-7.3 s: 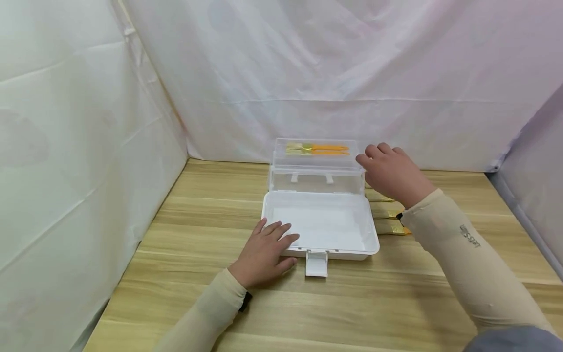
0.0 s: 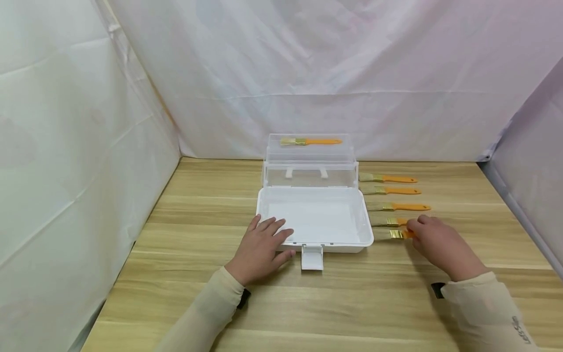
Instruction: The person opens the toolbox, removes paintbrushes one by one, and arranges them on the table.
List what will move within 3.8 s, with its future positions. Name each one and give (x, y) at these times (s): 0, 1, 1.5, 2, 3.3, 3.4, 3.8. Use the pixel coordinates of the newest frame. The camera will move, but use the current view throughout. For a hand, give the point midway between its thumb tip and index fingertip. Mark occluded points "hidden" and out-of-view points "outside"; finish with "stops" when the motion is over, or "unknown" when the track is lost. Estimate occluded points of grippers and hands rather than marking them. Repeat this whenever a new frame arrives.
right hand: (415, 239) (414, 244) (413, 234) (404, 211) (363, 176) (360, 172) (348, 159)

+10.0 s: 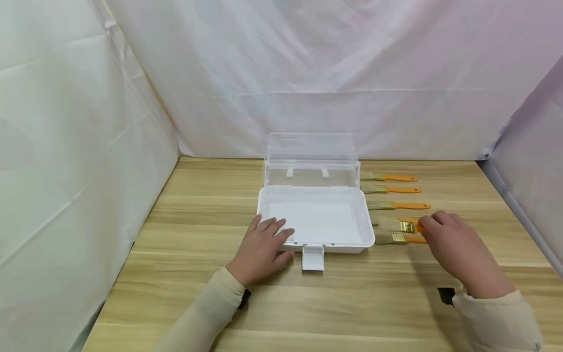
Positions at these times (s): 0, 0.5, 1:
orange-handled paintbrush: (419, 227) (418, 254) (417, 259)
right hand: (424, 235) (424, 260) (421, 265)

